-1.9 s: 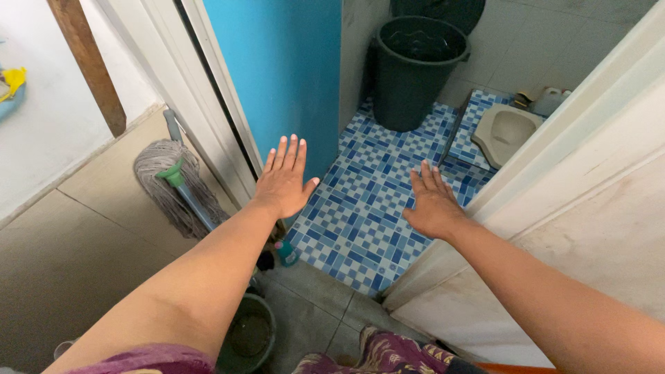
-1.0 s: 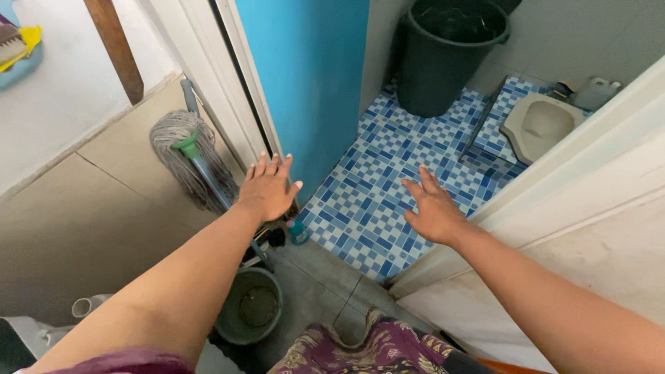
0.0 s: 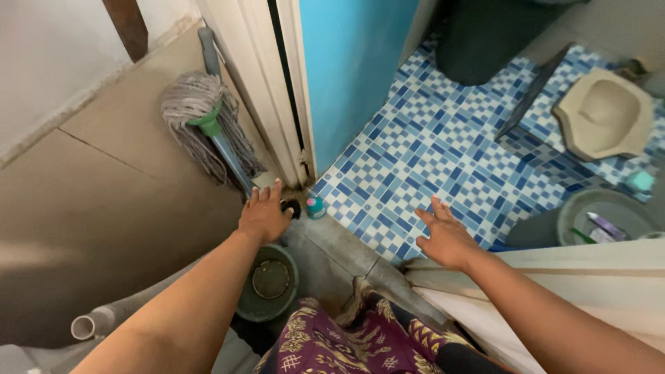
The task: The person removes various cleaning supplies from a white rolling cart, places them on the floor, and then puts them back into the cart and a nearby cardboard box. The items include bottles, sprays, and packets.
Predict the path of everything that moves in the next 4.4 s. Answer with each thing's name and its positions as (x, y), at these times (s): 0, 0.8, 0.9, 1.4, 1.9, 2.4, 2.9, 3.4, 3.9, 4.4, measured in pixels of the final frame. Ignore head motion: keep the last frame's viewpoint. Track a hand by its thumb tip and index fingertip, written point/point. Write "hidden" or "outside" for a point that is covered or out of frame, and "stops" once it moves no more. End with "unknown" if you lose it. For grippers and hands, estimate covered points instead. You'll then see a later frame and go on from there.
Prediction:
teal toilet cleaner bottle with pink cap: (315, 208) (315, 208) (315, 208) (349, 179) (342, 174) (388, 193) (427, 250) (423, 338) outside outside
left hand: (291, 210)/(275, 178) (315, 210)/(303, 183) (317, 209)/(306, 183) (323, 203)/(318, 194) (323, 198)/(315, 190) (362, 191)/(352, 181) (425, 206)/(421, 188) (439, 255)/(444, 224) (383, 295)/(368, 220) (313, 306)/(283, 239)
right hand: (420, 241)/(418, 210) (403, 231)/(400, 209) (400, 227)/(398, 206) (396, 232)/(396, 215) (398, 232)/(400, 212) (411, 251)/(414, 224) (428, 258)/(464, 211) (402, 273)/(428, 227) (391, 272)/(403, 225) (315, 302)/(324, 259)

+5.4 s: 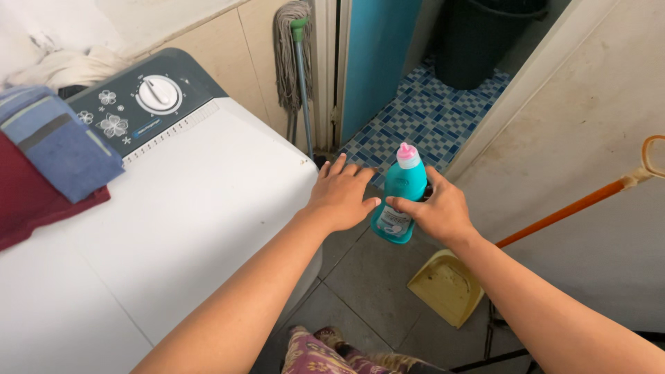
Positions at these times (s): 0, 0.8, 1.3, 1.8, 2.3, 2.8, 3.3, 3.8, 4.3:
left hand: (376, 203)/(372, 168) outside outside outside outside outside outside outside outside
right hand: (390, 203)/(411, 183) outside outside outside outside outside outside outside outside

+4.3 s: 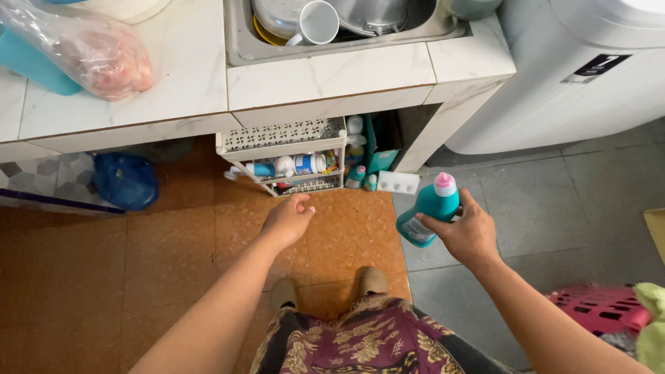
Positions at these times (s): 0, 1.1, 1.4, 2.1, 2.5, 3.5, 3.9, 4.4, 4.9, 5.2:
teal toilet cleaner bottle with pink cap: (429, 212) (351, 223) (347, 217) (355, 211) stops
pinkish-white bottle with blue label: (283, 164) (283, 164) (283, 164) (283, 164) (280, 167) (298, 202) (320, 212) (338, 223) (347, 237) (355, 240)
wide white jar with blue label: (309, 163) (309, 163) (309, 163) (309, 163) (309, 163) (309, 163) (309, 163) (309, 163) (304, 185) (308, 181)
left hand: (312, 210)/(305, 198) (296, 194)/(293, 189) (302, 188)/(299, 183) (297, 193)/(293, 185) (287, 175)/(274, 171) (293, 223)/(291, 211) (313, 220)/(309, 205) (310, 188)/(302, 165) (306, 184)/(300, 165) (313, 179)/(305, 159)
right hand: (419, 219)/(448, 203) (356, 225)/(375, 211) (352, 217)/(369, 207) (361, 209)/(376, 195) (367, 211)/(377, 211) (298, 197)/(294, 197) (318, 215)/(319, 202) (333, 223)/(338, 216) (343, 235)/(354, 228) (351, 234)/(357, 235)

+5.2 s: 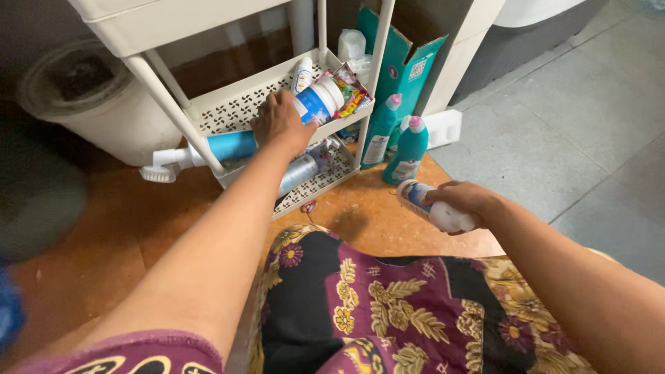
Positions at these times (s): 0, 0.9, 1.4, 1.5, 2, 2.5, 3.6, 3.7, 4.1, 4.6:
pinkish-white bottle with blue label: (433, 206) (475, 164) (444, 147) (443, 147) (451, 145) (463, 142) stops
wide white jar with blue label: (316, 103) (370, 50) (406, 122) (403, 128) (434, 147) (434, 188) stops
light blue pump bottle with brush head: (220, 149) (220, 149) (220, 149) (220, 149) (220, 149) (220, 149) (215, 125) (210, 126) (220, 97) (327, 96)
left hand: (316, 125)/(287, 95) (379, 83)/(324, 56) (418, 149)/(359, 127) (415, 155)/(361, 137) (440, 178)/(399, 151) (369, 193)/(348, 175) (233, 145)/(222, 137) (227, 149)/(221, 143) (226, 155)/(229, 148) (321, 106)/(301, 113)
right hand: (423, 197)/(428, 200) (477, 166)/(485, 147) (449, 142)/(445, 116) (452, 138)/(443, 113) (434, 157)/(428, 126) (439, 201)/(435, 170) (265, 131)/(252, 100) (255, 137)/(231, 93) (261, 130)/(267, 95) (344, 150)/(362, 112)

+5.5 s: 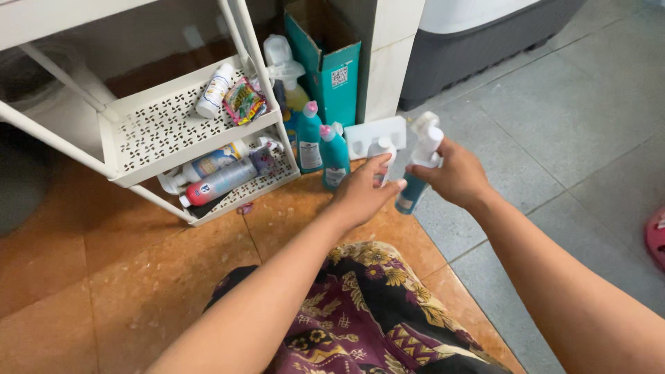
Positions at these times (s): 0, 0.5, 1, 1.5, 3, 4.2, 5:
light blue pump bottle with brush head: (419, 168) (418, 187) (411, 172) stops
colorful sachet packet: (244, 102) (244, 102) (244, 102) (238, 105) hidden (396, 225) (396, 225)
small white bottle: (215, 90) (215, 90) (215, 90) (215, 90) (215, 90) (294, 160) (391, 194)
left hand: (402, 185)/(389, 155) (303, 197)/(299, 187) (252, 107)/(232, 125) (215, 98)/(224, 102) (284, 165)/(279, 156) (286, 189)/(287, 174) (303, 216)/(302, 201)
right hand: (409, 170)/(422, 150) (413, 193)/(426, 171) (403, 223)/(418, 232) (306, 159)/(313, 191) (385, 179)/(385, 170) (294, 134)/(309, 141) (391, 197)/(397, 182)

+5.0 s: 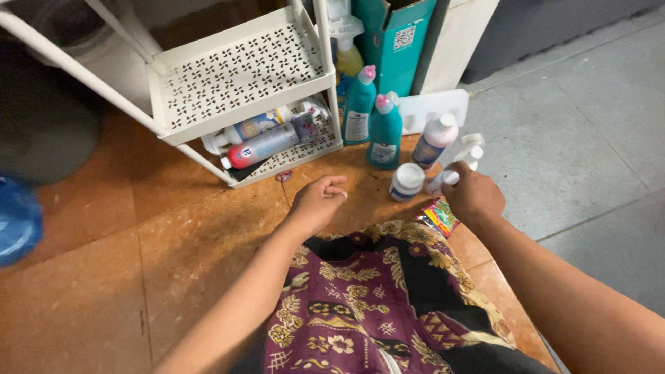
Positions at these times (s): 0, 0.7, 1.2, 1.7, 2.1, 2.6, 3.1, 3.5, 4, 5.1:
red and silver bottle with white cap: (261, 146) (261, 146) (261, 146) (241, 115) (253, 119) (279, 141) (379, 156) (386, 159) (392, 156) (392, 156)
left hand: (344, 196)/(343, 179) (200, 143)/(159, 152) (235, 150)/(235, 164) (258, 152)/(237, 121) (259, 162)/(236, 131) (292, 161)/(269, 149) (381, 165)/(372, 137) (379, 176)/(373, 131) (262, 164)/(239, 136) (269, 129)/(242, 123)
right hand: (442, 186)/(451, 170) (388, 180)/(393, 157) (348, 163)/(348, 136) (342, 155)/(343, 132) (349, 162)/(352, 141) (335, 178)/(335, 147) (388, 184)/(388, 158) (389, 187)/(391, 173) (342, 192)/(349, 180) (341, 187)/(339, 174)

